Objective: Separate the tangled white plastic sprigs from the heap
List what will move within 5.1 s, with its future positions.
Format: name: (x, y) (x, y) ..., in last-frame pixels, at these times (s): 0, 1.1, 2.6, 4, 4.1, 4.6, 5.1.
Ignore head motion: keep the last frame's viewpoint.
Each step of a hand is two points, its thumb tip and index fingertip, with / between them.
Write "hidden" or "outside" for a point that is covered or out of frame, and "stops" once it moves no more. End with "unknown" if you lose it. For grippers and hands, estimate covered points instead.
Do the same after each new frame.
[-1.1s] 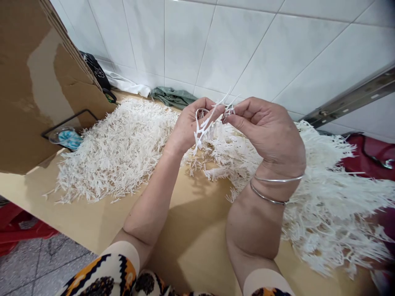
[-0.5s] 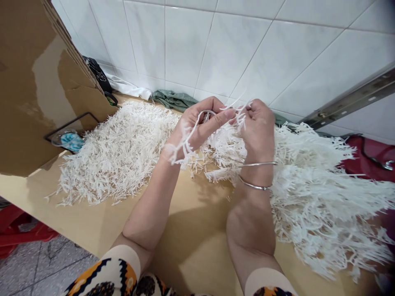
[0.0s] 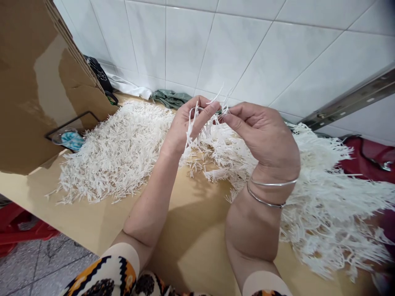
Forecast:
white plastic branched sprig: (209, 110) (207, 112) (213, 105) (224, 108) (220, 108) (209, 104) (213, 98)
left hand: (223, 99)/(212, 114) (218, 105)/(221, 100) (235, 107)/(225, 108) (250, 118)/(234, 125) (245, 116)/(233, 124) (235, 104)/(221, 116) (244, 99)/(229, 112)
right hand: (221, 115)/(220, 120) (238, 108)/(228, 113) (234, 106)/(240, 113) (241, 109)/(242, 113) (240, 110)/(240, 112) (229, 110)/(228, 118) (233, 105)/(230, 114)

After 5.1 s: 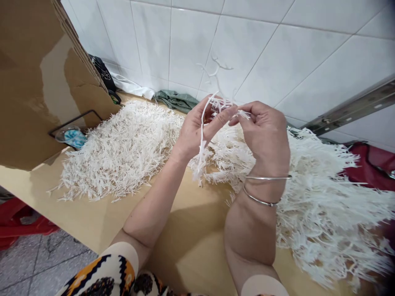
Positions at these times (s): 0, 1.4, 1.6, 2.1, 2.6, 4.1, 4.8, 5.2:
white plastic branched sprig: (215, 101) (203, 145) (179, 160) (179, 172) (179, 169) (178, 169) (168, 166) (168, 165)
left hand: (245, 104)/(230, 116) (215, 128)/(227, 131) (198, 151)/(202, 149) (187, 176)/(185, 166) (188, 176)/(185, 175) (188, 175)/(185, 177) (180, 168)/(179, 168) (175, 166)/(177, 169)
right hand: (234, 108)/(231, 118) (248, 147)/(242, 142) (223, 157)/(221, 150) (185, 177)/(187, 171) (183, 170)/(188, 166) unknown

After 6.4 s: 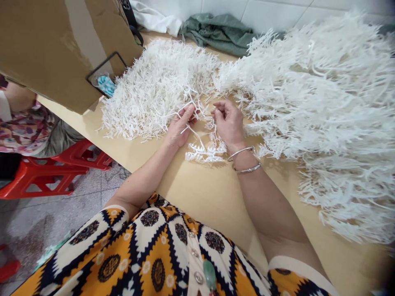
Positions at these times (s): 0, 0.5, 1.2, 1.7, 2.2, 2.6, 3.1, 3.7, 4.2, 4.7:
white plastic branched sprig: (190, 108) (188, 109) (189, 109) (192, 105) (191, 109) (205, 125) (188, 116) (180, 116) (185, 120) (188, 125)
left hand: (194, 104)/(195, 109) (198, 105)/(198, 110) (196, 105)/(200, 111) (191, 100)/(200, 105) (192, 101)/(199, 102) (184, 99)/(200, 108) (207, 135)/(205, 122) (199, 124)/(190, 131) (200, 129)/(193, 129) (201, 126)/(199, 131)
right hand: (216, 112)/(213, 107) (202, 118)/(201, 117) (218, 107)/(216, 111) (220, 107)/(218, 107) (212, 112)/(218, 114) (225, 98)/(238, 102) (208, 104)/(224, 109) (203, 124)/(210, 122) (194, 127)/(203, 128) (196, 125)/(203, 126)

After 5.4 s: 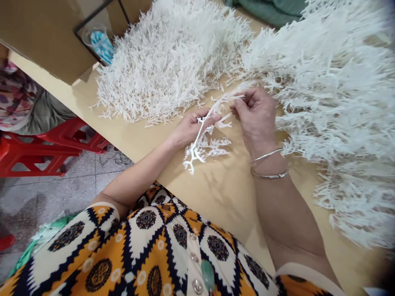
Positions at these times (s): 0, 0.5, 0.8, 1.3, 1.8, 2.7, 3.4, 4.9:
white plastic branched sprig: (212, 110) (210, 114) (209, 115) (214, 120) (214, 120) (215, 122) (217, 131) (196, 115)
left hand: (225, 115)/(218, 125) (225, 117)/(221, 126) (226, 115)/(219, 123) (227, 115)/(220, 126) (223, 116)/(217, 126) (224, 117)/(214, 126) (226, 124)/(217, 130) (224, 114)/(214, 119)
right hand: (231, 96)/(237, 97) (214, 114)/(216, 114) (212, 107)/(218, 113) (233, 96)/(240, 98) (219, 107)/(226, 112) (233, 100)/(235, 105) (230, 103)/(236, 109) (218, 121)/(229, 107)

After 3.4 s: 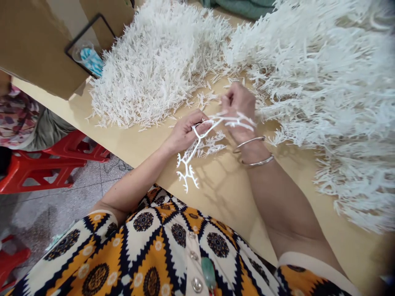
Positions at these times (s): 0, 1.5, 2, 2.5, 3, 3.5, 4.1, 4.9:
white plastic branched sprig: (210, 128) (186, 114) (192, 116) (194, 113) (197, 116) (188, 124) (206, 126) (200, 124)
left hand: (215, 120)/(209, 127) (211, 110)/(205, 117) (213, 115)/(207, 126) (212, 111)/(205, 128) (212, 112)/(201, 127) (211, 111)/(204, 129) (218, 116)/(205, 132) (210, 111)/(206, 124)
right hand: (221, 99)/(226, 104) (207, 118)/(218, 103) (210, 114)/(215, 104) (214, 110)/(211, 110) (214, 108)/(212, 110) (239, 98)/(243, 93) (217, 106)/(221, 122) (208, 116)/(210, 113)

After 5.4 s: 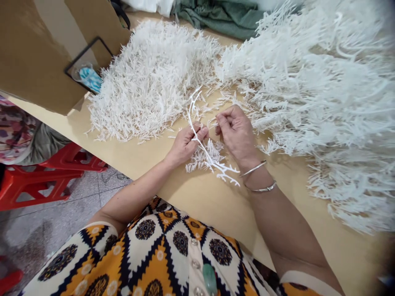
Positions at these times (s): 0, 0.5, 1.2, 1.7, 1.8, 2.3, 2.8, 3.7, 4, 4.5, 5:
white plastic branched sprig: (197, 138) (190, 143) (192, 139) (202, 137) (202, 138) (200, 135) (205, 137) (200, 141) (203, 141) (202, 134) (192, 144)
left hand: (208, 128)/(205, 140) (205, 128)/(203, 140) (211, 130)/(207, 126) (217, 138)/(206, 138) (217, 139)/(205, 139) (214, 135)/(202, 131) (216, 132)/(209, 135) (212, 130)/(206, 134) (214, 133)/(206, 142) (206, 126)/(204, 137) (205, 126)/(203, 138)
right hand: (215, 116)/(219, 123) (219, 120)/(217, 126) (214, 126)/(214, 128) (227, 121)/(226, 126) (236, 117)/(234, 121) (216, 127)/(214, 128) (215, 126)/(214, 132) (211, 130)/(211, 133) (212, 130)/(216, 142) (238, 112)/(240, 103) unknown

